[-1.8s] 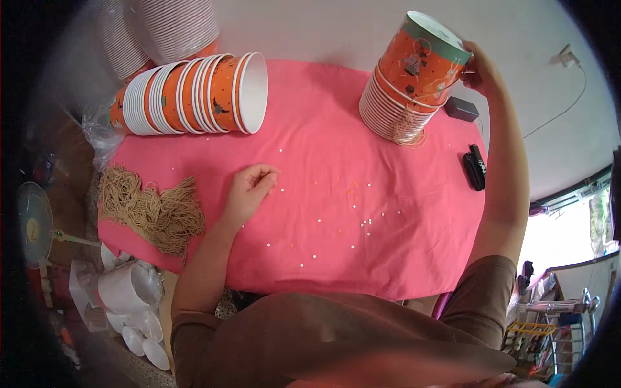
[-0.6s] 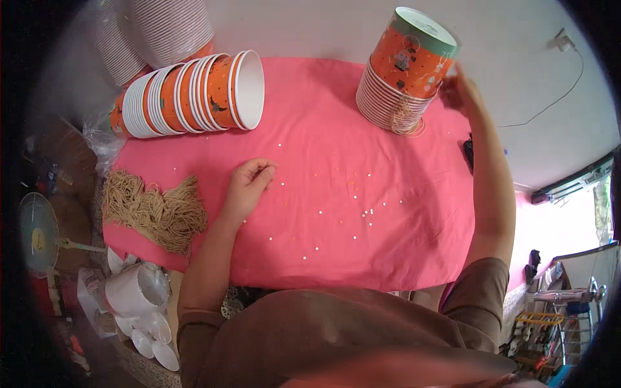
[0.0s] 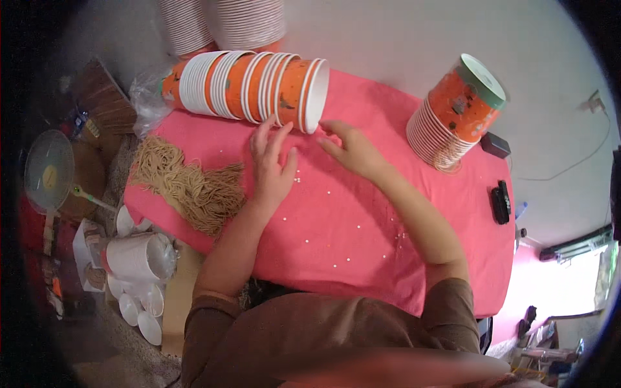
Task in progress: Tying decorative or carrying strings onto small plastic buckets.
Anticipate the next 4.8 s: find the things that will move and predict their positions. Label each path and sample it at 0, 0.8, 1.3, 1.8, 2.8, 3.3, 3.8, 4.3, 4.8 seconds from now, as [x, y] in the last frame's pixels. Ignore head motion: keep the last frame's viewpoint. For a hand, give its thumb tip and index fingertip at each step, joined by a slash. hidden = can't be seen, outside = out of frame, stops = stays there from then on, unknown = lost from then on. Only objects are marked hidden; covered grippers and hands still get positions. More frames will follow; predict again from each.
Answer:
orange Halloween bucket with white inside: [310, 96] [363, 122] [374, 146] stops
left hand: [294, 150]/[293, 126] [317, 168]/[299, 124] [348, 195]/[322, 140] [337, 184]/[326, 141] [335, 184]/[324, 145] [334, 183]/[324, 149] [277, 175]/[274, 170] [189, 151]/[189, 147] [239, 143]/[237, 147]
right hand: [324, 140]/[325, 126] [380, 165]/[383, 160] [365, 190]/[366, 181] [366, 183]/[367, 175] [363, 182]/[367, 174] [361, 182]/[367, 174] [364, 181]/[367, 171] [365, 181]/[366, 170] [368, 176]/[367, 157]

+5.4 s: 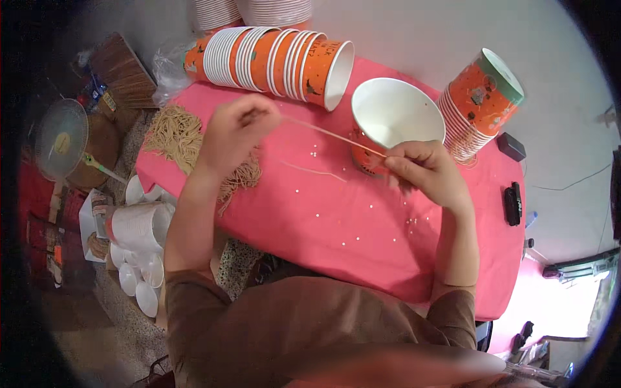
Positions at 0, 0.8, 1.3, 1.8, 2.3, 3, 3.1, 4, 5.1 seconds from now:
piece of tan twine: [335, 136] [332, 180] [323, 187] [332, 185] [358, 177] [357, 137] [360, 137] [362, 134] [343, 149]
left hand: [279, 118]/[277, 120] outside outside [127, 355]/[136, 357] [305, 190]/[318, 187] [355, 140]/[352, 141] [356, 141]/[353, 141] [360, 137]/[358, 138] [341, 145]/[350, 138]
right hand: [390, 157]/[388, 171] [394, 180]/[395, 173] [384, 182]/[385, 179] [383, 177]/[384, 172] [385, 178]/[381, 170] [399, 151]/[402, 146] [397, 146]/[401, 141] [382, 130]/[378, 126] [416, 136]/[411, 125]

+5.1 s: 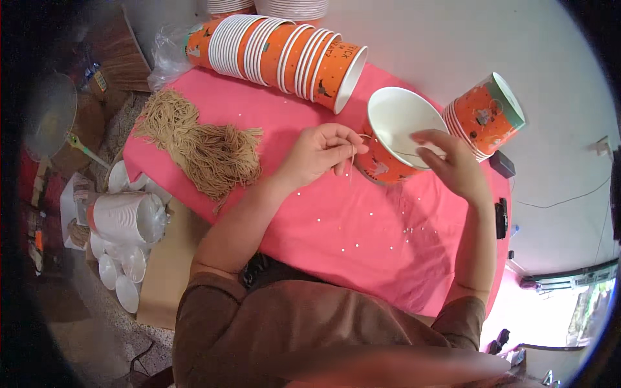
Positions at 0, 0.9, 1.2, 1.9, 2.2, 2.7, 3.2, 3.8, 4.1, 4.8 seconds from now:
piece of tan twine: [353, 155] [386, 141] [388, 140] [386, 139] [391, 135] [381, 138] [365, 161] [353, 178] [352, 169] [353, 176]
left hand: [352, 151]/[361, 145] [377, 130]/[379, 132] [375, 130]/[381, 128] [367, 127]/[373, 129] [384, 137]/[387, 138] [372, 129]/[375, 135] [371, 141]/[376, 139] [369, 143]/[371, 138] [364, 135]/[364, 134] [365, 141]/[370, 143]
right hand: [425, 150]/[421, 139] [407, 146]/[408, 145] [405, 145]/[405, 144] [412, 144]/[413, 140] [401, 135]/[400, 132] [394, 145]/[398, 135] [393, 144]/[397, 134] [382, 136]/[388, 142] [377, 144]/[386, 140] [384, 150]/[387, 142]

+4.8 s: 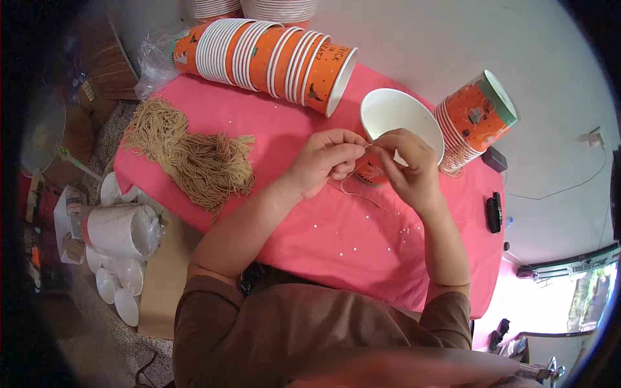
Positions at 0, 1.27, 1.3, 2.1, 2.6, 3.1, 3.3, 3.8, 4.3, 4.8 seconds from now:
piece of tan twine: [347, 182] [368, 177] [368, 177] [361, 179] [365, 180] [349, 190] [351, 190] [349, 191] [343, 198] [341, 197]
left hand: [358, 146]/[363, 148] [361, 158]/[365, 154] [361, 158]/[365, 154] [354, 166]/[353, 168] [363, 178]/[363, 179] [357, 165]/[364, 169] [357, 169]/[363, 175] [358, 168]/[359, 172] [365, 152]/[364, 156] [376, 150]/[374, 150]
right hand: [377, 155]/[380, 146] [387, 183]/[392, 172] [386, 185]/[391, 173] [358, 188]/[360, 195] [359, 192]/[361, 196] [347, 218]/[349, 217] [346, 219]/[349, 219] [344, 221]/[347, 220] [334, 238]/[342, 236] [332, 236]/[337, 233]

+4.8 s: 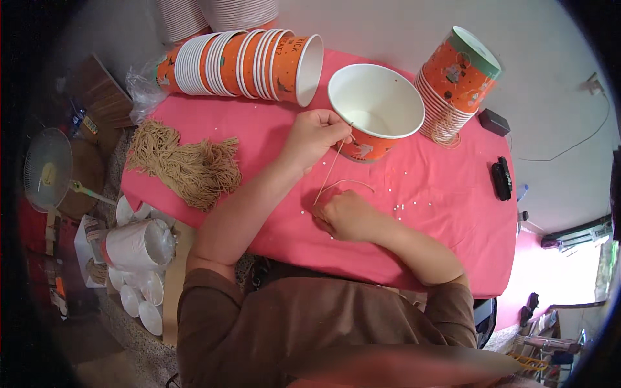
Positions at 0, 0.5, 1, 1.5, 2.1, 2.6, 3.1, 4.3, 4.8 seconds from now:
orange Halloween bucket with white inside: [374, 112] [374, 103] [376, 97] [369, 122] [381, 120] [381, 120] [381, 120] [376, 118] [370, 119]
piece of tan twine: [325, 180] [324, 170] [420, 138] [405, 125] [391, 115] [367, 124] [356, 120] [354, 126] [349, 124]
left hand: [348, 128]/[348, 129] [325, 101]/[330, 100] [362, 133]/[366, 113] [323, 87]/[324, 80] [357, 140]/[362, 147] [362, 120]/[359, 129] [347, 122]/[350, 119] [343, 135]/[339, 126] [322, 97]/[322, 99]
right hand: [325, 222]/[331, 219] [330, 223]/[336, 220] [429, 159]/[425, 157] [420, 125]/[410, 128] [432, 84]/[425, 87] [374, 127]/[366, 101] [369, 120]/[369, 122] [360, 124]/[361, 126] [385, 120]/[382, 118]

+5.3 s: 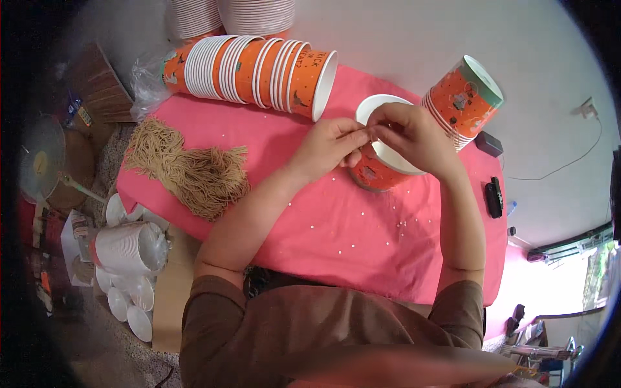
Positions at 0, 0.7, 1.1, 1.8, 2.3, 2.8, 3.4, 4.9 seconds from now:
piece of tan twine: [371, 134] [373, 133] [371, 142] [369, 146] [364, 145] [366, 140] [373, 141] [364, 161]
left hand: [370, 137]/[371, 144] [361, 137]/[366, 136] [360, 138]/[365, 140] [360, 141]/[359, 140] [352, 139]/[353, 139] [353, 140]/[357, 141] [361, 143]/[364, 141] [365, 175]/[366, 175]
right hand: [382, 131]/[380, 128] [388, 134]/[391, 129] [377, 139]/[382, 134] [370, 136]/[371, 145] [366, 150]/[371, 144] [371, 148]/[371, 140] [386, 142]/[387, 136] [377, 189]/[380, 181]

